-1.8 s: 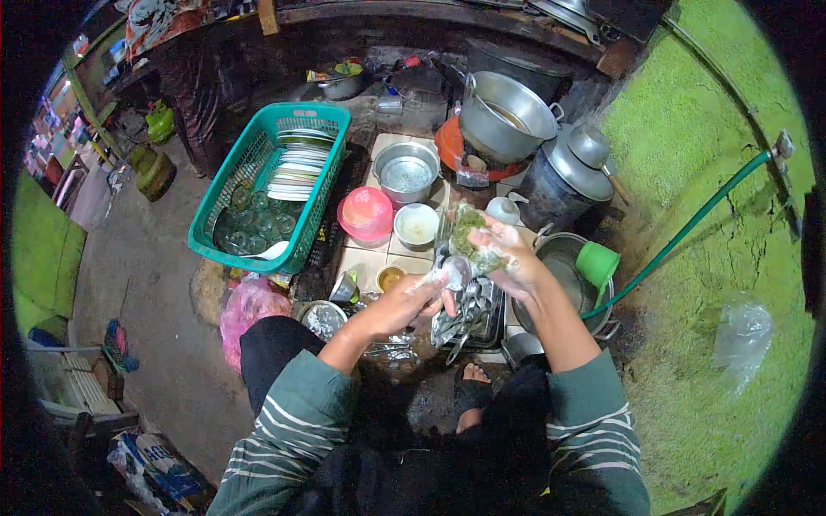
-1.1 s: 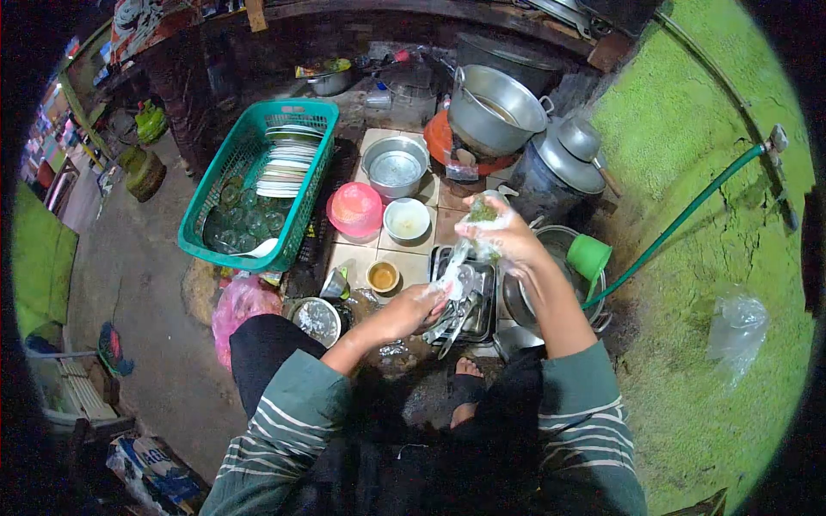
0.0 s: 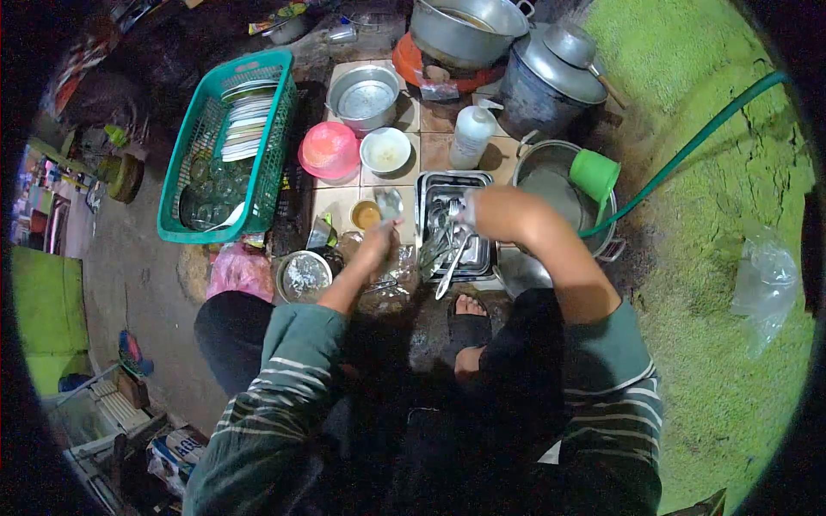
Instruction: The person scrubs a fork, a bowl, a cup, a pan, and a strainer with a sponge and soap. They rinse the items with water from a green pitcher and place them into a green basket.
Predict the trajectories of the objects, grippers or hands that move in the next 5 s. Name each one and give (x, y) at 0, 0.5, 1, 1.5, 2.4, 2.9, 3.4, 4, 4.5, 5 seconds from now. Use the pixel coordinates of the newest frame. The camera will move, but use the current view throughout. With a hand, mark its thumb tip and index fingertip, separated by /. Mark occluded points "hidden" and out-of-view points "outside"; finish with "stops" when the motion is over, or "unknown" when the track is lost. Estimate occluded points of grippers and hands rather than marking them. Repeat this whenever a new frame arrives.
green soapy sponge: (467, 212) (464, 209) (442, 214) (440, 197) hidden hidden hidden hidden hidden (441, 237)
metal spoon: (388, 210) (435, 239) hidden hidden hidden hidden hidden hidden hidden hidden
small metal cup: (320, 233) (320, 233) (318, 231) (357, 261) hidden hidden hidden (342, 269) stops
white bowl with rooster pattern: (386, 150) (386, 150) (386, 150) (386, 150) (385, 150) (383, 156) (383, 155) (388, 157) (391, 153) (355, 209)
left hand: (390, 218)/(404, 224) (437, 252)/(439, 249) (328, 235)/(321, 232) (349, 261)/(346, 263) (376, 163)/(360, 159) (371, 170)/(362, 167) (369, 164)/(365, 165) (381, 170)/(368, 169) (380, 166)/(368, 157) (345, 226)/(335, 219)
right hand: (462, 225)/(477, 222) (445, 220)/(475, 214) (430, 226)/(456, 214) (426, 209)/(454, 197) (472, 215)/(487, 209) (444, 210)/(459, 197) (438, 223)/(451, 207) (431, 223)/(444, 201) (435, 219)/(454, 206) (433, 250)/(438, 224)

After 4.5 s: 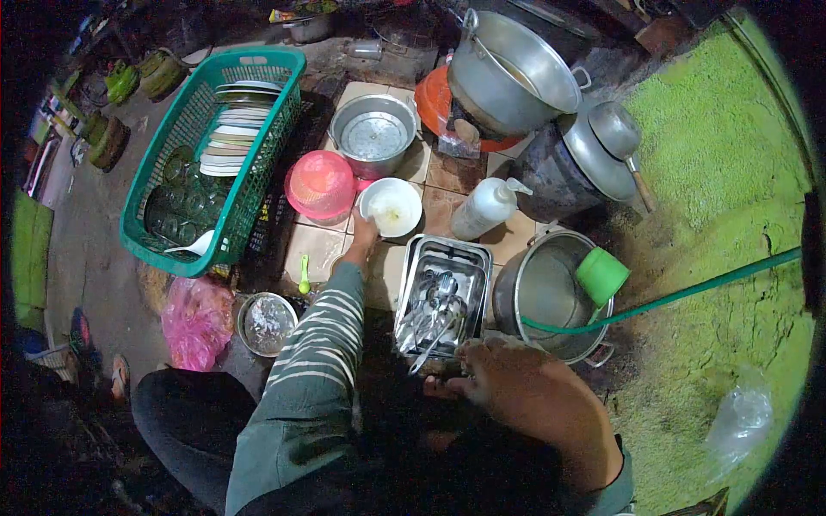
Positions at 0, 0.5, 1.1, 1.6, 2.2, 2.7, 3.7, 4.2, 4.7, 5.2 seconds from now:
green soapy sponge: hidden (451, 394) (457, 388) (459, 324) (333, 381) (397, 333) (311, 326) (300, 363) (363, 349) (439, 329)
white bowl with rooster pattern: (390, 206) (335, 275) (295, 337) (365, 375) (343, 379) (339, 382) (371, 396) (324, 367) (303, 370) (315, 361)
left hand: (374, 218)/(363, 203) (323, 283)/(313, 270) (294, 340)/(303, 330) (312, 309)/(340, 303) (287, 324)/(320, 283) (285, 325)/(309, 281) (286, 335)/(335, 291) (267, 316)/(321, 289) (262, 316)/(300, 285) (269, 311)/(310, 284)
right hand: (452, 382)/(475, 359) (439, 411)/(449, 375) (432, 409)/(464, 385) (418, 333)/(442, 298) (347, 403)/(328, 353) (408, 362)/(380, 332) (328, 348)/(324, 318) (323, 389)/(304, 368) (385, 369)/(349, 336) (434, 354)/(418, 329)

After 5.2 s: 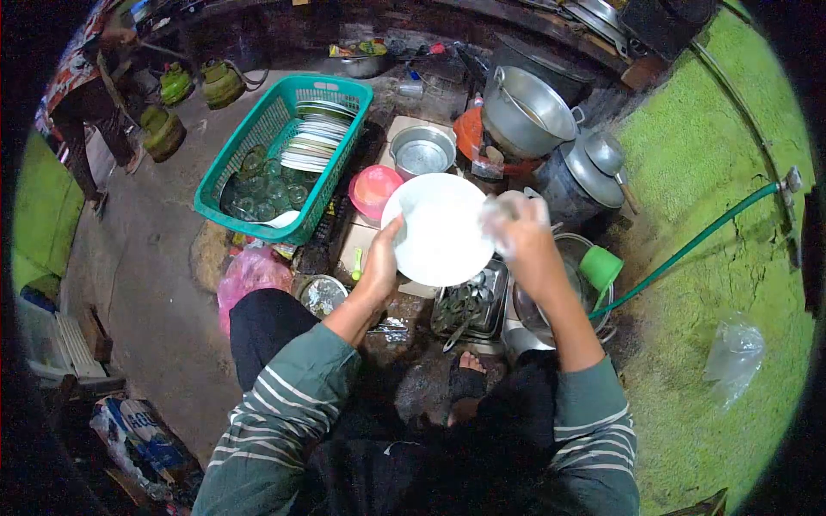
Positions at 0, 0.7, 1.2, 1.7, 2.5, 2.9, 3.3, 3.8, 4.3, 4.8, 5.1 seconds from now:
green soapy sponge: (499, 219) hidden hidden (490, 271) (498, 227) (466, 260) (490, 212) (502, 235) (512, 255) (520, 271) (526, 270)
white bowl with rooster pattern: (439, 230) (450, 276) (454, 252) (474, 213) (477, 258) (449, 219) (455, 237) (452, 242) (445, 286) (420, 294) (411, 294)
left hand: (402, 215)/(416, 215) (448, 258)/(460, 265) (435, 226)/(454, 220) (430, 205)/(414, 181) (443, 228)/(443, 228) (390, 192)/(392, 190) (420, 224)/(418, 221) (406, 224)/(423, 225) (420, 292)/(416, 289) (404, 313)/(402, 309) (397, 306)/(392, 307)
right hand: (497, 233)/(488, 223) (471, 234)/(454, 225) (472, 220)/(449, 219) (509, 218)/(491, 206) (482, 231)/(493, 226) (455, 249)/(464, 261) (472, 220)/(466, 199) (459, 249)/(464, 242) (506, 261)/(505, 259) (523, 269)/(529, 261) (528, 269)/(535, 264)

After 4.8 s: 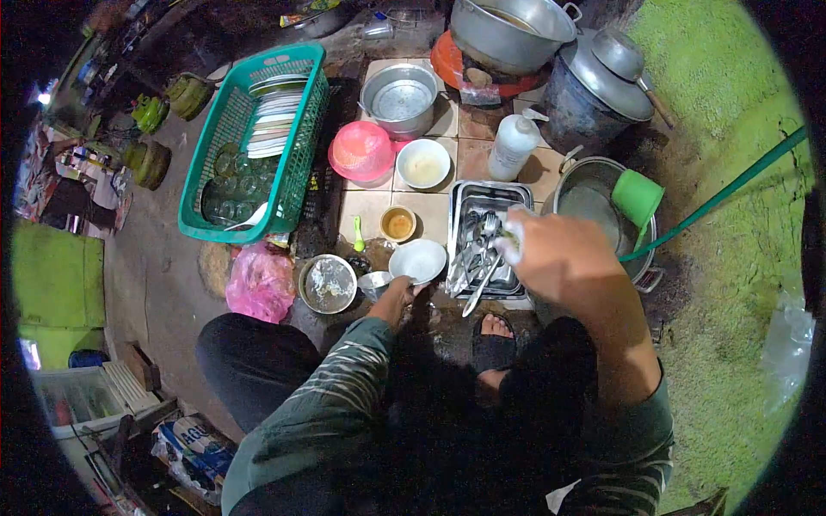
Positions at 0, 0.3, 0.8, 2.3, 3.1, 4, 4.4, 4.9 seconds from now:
green soapy sponge: (508, 243) (517, 241) (505, 241) (494, 273) (416, 201) (362, 253) (376, 226) (356, 184)
white bowl with rooster pattern: (418, 262) (412, 256) (415, 232) (396, 277) stops
white bowl with rooster pattern: (423, 164) (423, 164) (423, 164) (371, 241) (315, 248) (325, 251) (303, 239) (294, 245)
left hand: (410, 281)/(410, 276) (406, 272)/(403, 273) (419, 262)/(417, 268) (371, 257)/(372, 250) (294, 230)/(320, 213) (298, 228)/(346, 197) (283, 232)/(334, 196) (273, 239)/(318, 198)
right hand: (510, 241)/(522, 224) (519, 239)/(530, 227) (504, 238)/(520, 231) (492, 279)/(502, 262) (374, 194)/(386, 182) (391, 267)/(350, 243) (406, 234)/(361, 200) (395, 245)/(367, 212)

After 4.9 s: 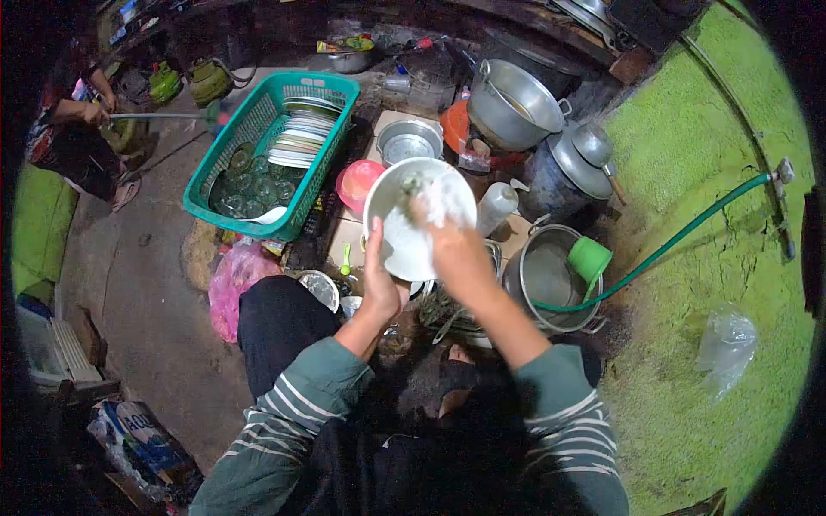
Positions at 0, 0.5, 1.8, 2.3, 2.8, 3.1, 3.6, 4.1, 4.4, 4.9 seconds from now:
green soapy sponge: (418, 201) (417, 196) (385, 237) (387, 250) (414, 255) (410, 249) (395, 225) (433, 239) (421, 238) (446, 276)
white bowl with rooster pattern: (419, 217) (438, 232) (434, 225) (416, 218) (413, 218) (407, 216) (428, 225) (421, 226) (436, 214) (430, 319)
left hand: (370, 218)/(394, 203) (383, 221)/(406, 209) (359, 220)/(405, 211) (368, 218)/(394, 207) (359, 218)/(374, 205) (361, 215)/(373, 199) (378, 223)/(401, 207) (381, 215)/(399, 209) (375, 207)/(418, 208) (417, 284)/(441, 278)
right hand: (437, 248)/(420, 222) (431, 213)/(418, 173) (406, 276)/(386, 237) (409, 282)/(393, 251) (438, 282)/(414, 242) (435, 278)/(415, 245) (404, 258)/(396, 215) (434, 268)/(425, 226) (436, 267)/(420, 235) (439, 282)/(444, 263)

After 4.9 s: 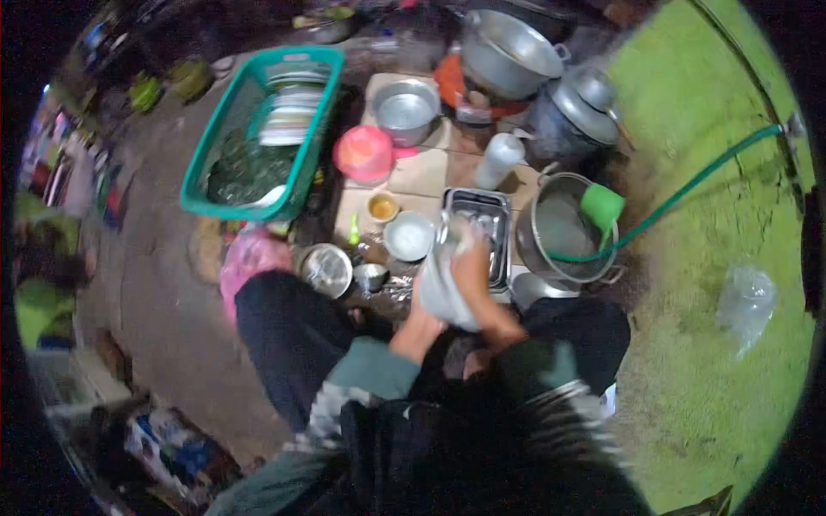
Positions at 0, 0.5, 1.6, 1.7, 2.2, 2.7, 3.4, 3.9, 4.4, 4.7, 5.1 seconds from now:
green soapy sponge: (456, 235) (418, 220) (449, 160) (459, 158) (425, 182) (435, 172) (490, 145) (413, 177) (493, 140) (510, 140) (511, 138)
white bowl with rooster pattern: (444, 281) (424, 228) (426, 180) (430, 179) (431, 163) (453, 181) (451, 194) (431, 164) (445, 178) (470, 205) (453, 185)
left hand: (427, 246)/(451, 238) (387, 210)/(420, 201) (397, 175)/(420, 163) (397, 175)/(419, 163) (394, 182)/(413, 171) (435, 214)/(441, 196) (420, 199)/(431, 183) (365, 179)/(391, 162) (381, 179)/(414, 165) (419, 201)/(441, 187) (404, 185)/(427, 169)
right hand: (449, 241)/(453, 221) (403, 255)/(414, 227) (452, 178)/(449, 150) (456, 170)/(449, 141) (426, 212)/(409, 181) (432, 202)/(423, 171) (483, 145)/(473, 142) (407, 219)/(395, 184) (489, 155)/(485, 125) (489, 133)/(483, 139) (509, 138)/(509, 130)

